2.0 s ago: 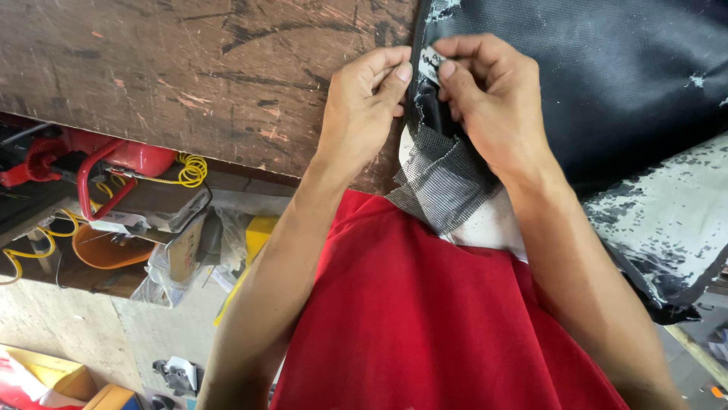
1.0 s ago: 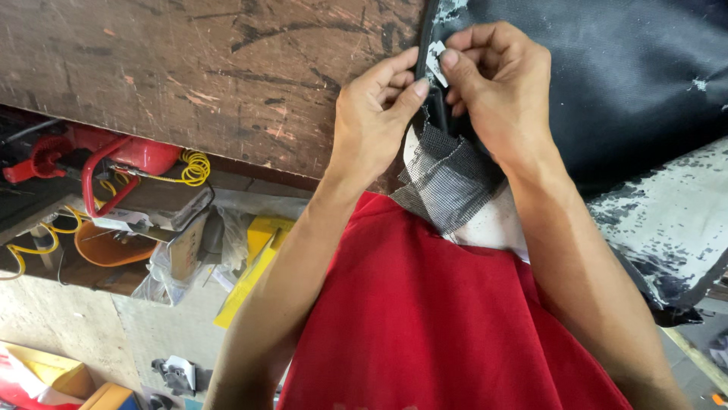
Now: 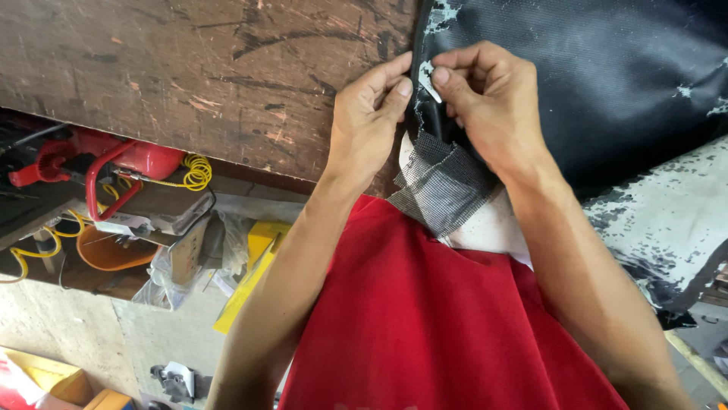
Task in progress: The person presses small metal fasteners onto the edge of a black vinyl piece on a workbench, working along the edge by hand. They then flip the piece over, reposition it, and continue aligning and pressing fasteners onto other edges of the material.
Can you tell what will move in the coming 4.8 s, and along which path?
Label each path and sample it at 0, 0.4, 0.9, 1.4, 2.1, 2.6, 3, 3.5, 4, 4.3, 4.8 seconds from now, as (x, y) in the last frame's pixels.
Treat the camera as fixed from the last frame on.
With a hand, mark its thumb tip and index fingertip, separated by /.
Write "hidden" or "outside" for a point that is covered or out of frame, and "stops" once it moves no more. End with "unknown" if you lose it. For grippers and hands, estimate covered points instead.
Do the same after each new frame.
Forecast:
small metal razor blade: (429, 81) (428, 75) (427, 79) (425, 87) (426, 76) (427, 77) (469, 40) (437, 74) (467, 11) (469, 28) (431, 65)
left hand: (411, 84)/(415, 54) (407, 83)/(414, 56) (404, 75)/(413, 52) (411, 48)/(416, 37) (411, 45)/(417, 37) (420, 79)/(413, 47) (412, 86)/(402, 43) (400, 85)/(399, 86) (407, 80)/(396, 80) (396, 59)/(400, 50) (404, 64)/(396, 60)
right hand: (433, 72)/(435, 66) (438, 66)/(440, 57) (431, 70)/(432, 64) (429, 79)/(432, 68) (437, 69)/(437, 60) (434, 72)/(438, 60) (472, 49)/(477, 30) (459, 74)/(442, 68) (461, 23)/(474, 25) (470, 40)/(467, 54) (436, 70)/(437, 83)

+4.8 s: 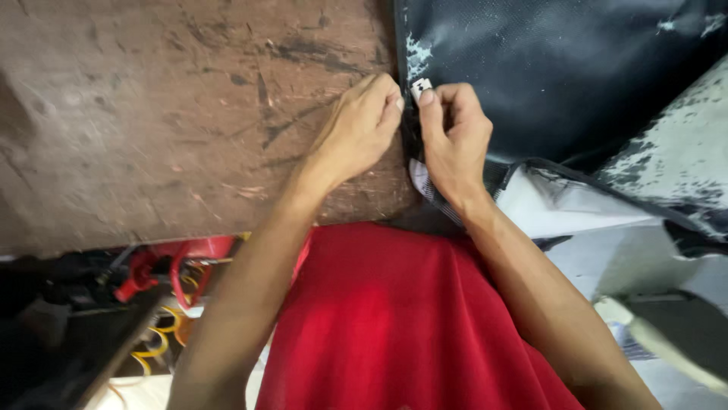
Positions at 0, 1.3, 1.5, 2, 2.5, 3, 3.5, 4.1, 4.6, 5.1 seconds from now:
small metal razor blade: (422, 91) (415, 104) (411, 108) (412, 101) (437, 64) (407, 79) (408, 75) (402, 80) (433, 65) (422, 47)
worn black vinyl cover: (566, 91) (552, 103) (551, 100) (548, 105) (547, 103) stops
left hand: (398, 100)/(390, 99) (398, 104)/(392, 104) (394, 103)/(388, 102) (390, 105)/(383, 108) (390, 84)/(382, 80) (384, 87)/(379, 87) (388, 87)/(379, 88) (384, 88)/(375, 90) (389, 86)/(380, 90) (387, 56)/(384, 47)
right hand: (428, 94)/(432, 103) (416, 107)/(423, 113) (410, 110)/(419, 114) (414, 103)/(421, 112) (436, 70)/(430, 79) (408, 84)/(416, 98) (410, 81)/(416, 95) (403, 85)/(411, 100) (433, 71)/(427, 87) (419, 48)/(417, 74)

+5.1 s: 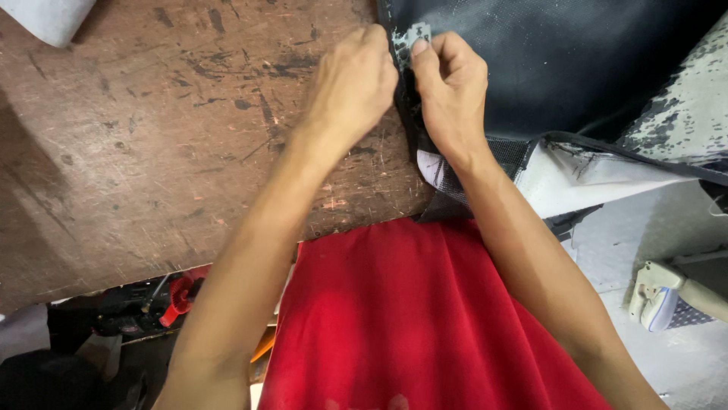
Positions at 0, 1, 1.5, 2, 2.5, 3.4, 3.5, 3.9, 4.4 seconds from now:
small metal razor blade: (420, 36) (404, 55) (404, 55) (401, 58) (399, 61) (436, 38) (445, 34) (410, 14) (395, 26)
left hand: (386, 52)/(382, 44) (382, 61)/(373, 65) (381, 62)/(371, 64) (380, 62)/(372, 68) (379, 62)/(371, 66) (386, 58)/(368, 62) (401, 49)/(368, 46) (373, 37)/(368, 29) (374, 42)/(364, 42)
right hand: (417, 38)/(419, 65) (404, 62)/(408, 76) (405, 62)/(412, 78) (401, 65)/(409, 77) (397, 67)/(407, 77) (433, 46)/(424, 57) (442, 41)/(439, 41) (404, 20)/(406, 16) (397, 31)/(404, 37)

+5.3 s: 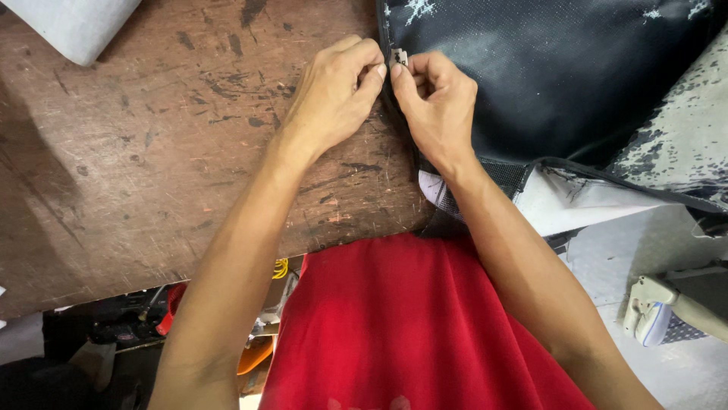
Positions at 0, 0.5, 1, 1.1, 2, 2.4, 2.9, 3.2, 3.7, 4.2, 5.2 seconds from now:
small metal razor blade: (398, 60) (398, 56) (394, 59) (399, 58) (398, 34) (400, 33) (401, 35) (397, 37) (397, 31) (396, 36) (388, 29)
left hand: (380, 67)/(373, 70) (379, 65)/(372, 69) (365, 69)/(358, 73) (366, 70)/(358, 75) (371, 43)/(365, 44) (369, 49)/(363, 48) (370, 48)/(363, 50) (372, 49)/(365, 51) (372, 46)/(365, 51) (364, 47)/(357, 50) (362, 52)/(355, 54)
right hand: (395, 64)/(404, 70) (396, 59)/(405, 65) (393, 64)/(400, 71) (393, 59)/(400, 67) (394, 30)/(397, 44) (390, 37)/(402, 51) (392, 40)/(407, 58) (387, 39)/(404, 57) (389, 35)/(403, 55) (386, 35)/(400, 53) (379, 30)/(393, 46)

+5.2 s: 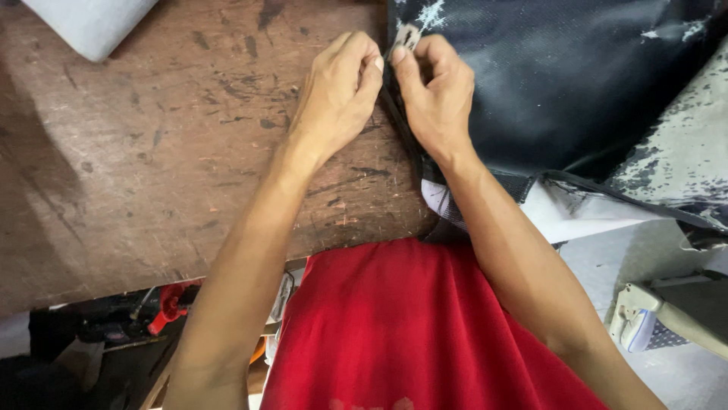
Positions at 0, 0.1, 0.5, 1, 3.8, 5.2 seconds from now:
small metal razor blade: (405, 40) (412, 34) (463, 34) (410, 34) hidden (400, 15)
left hand: (378, 61)/(370, 62) (373, 63)/(365, 71) (396, 56)/(374, 54) (378, 38)/(376, 21) (368, 17)/(365, 11) (365, 28)/(359, 25)
right hand: (396, 41)/(408, 57) (401, 30)/(410, 54) (472, 12)/(451, 31) (406, 28)/(414, 47) outside outside/(395, 2)

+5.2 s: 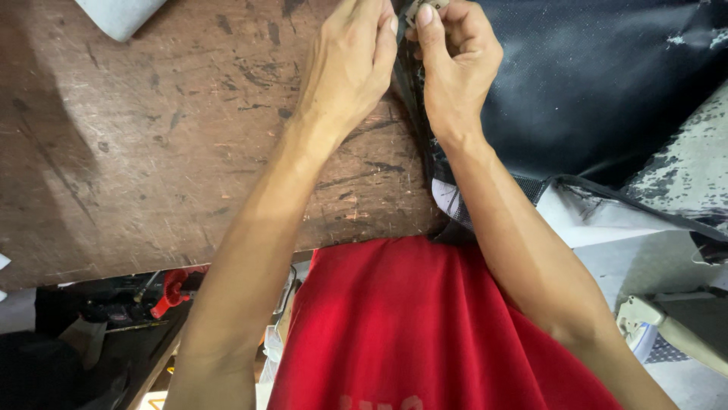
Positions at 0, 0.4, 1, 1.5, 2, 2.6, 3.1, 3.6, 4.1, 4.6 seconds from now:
small metal razor blade: (427, 9) (420, 4) (454, 62) (453, 53) (432, 42) (437, 36) (430, 37) (428, 36) (453, 31) (426, 37)
worn black vinyl cover: (571, 107) (570, 108) (575, 120) (579, 129) stops
right hand: outside outside (458, 52)/(461, 51) (451, 49)/(455, 48) (426, 21)/(431, 27) (434, 12)/(435, 17) (425, 16)/(429, 25) (422, 10)/(429, 24) (450, 13)/(453, 2) (419, 25)/(429, 39)

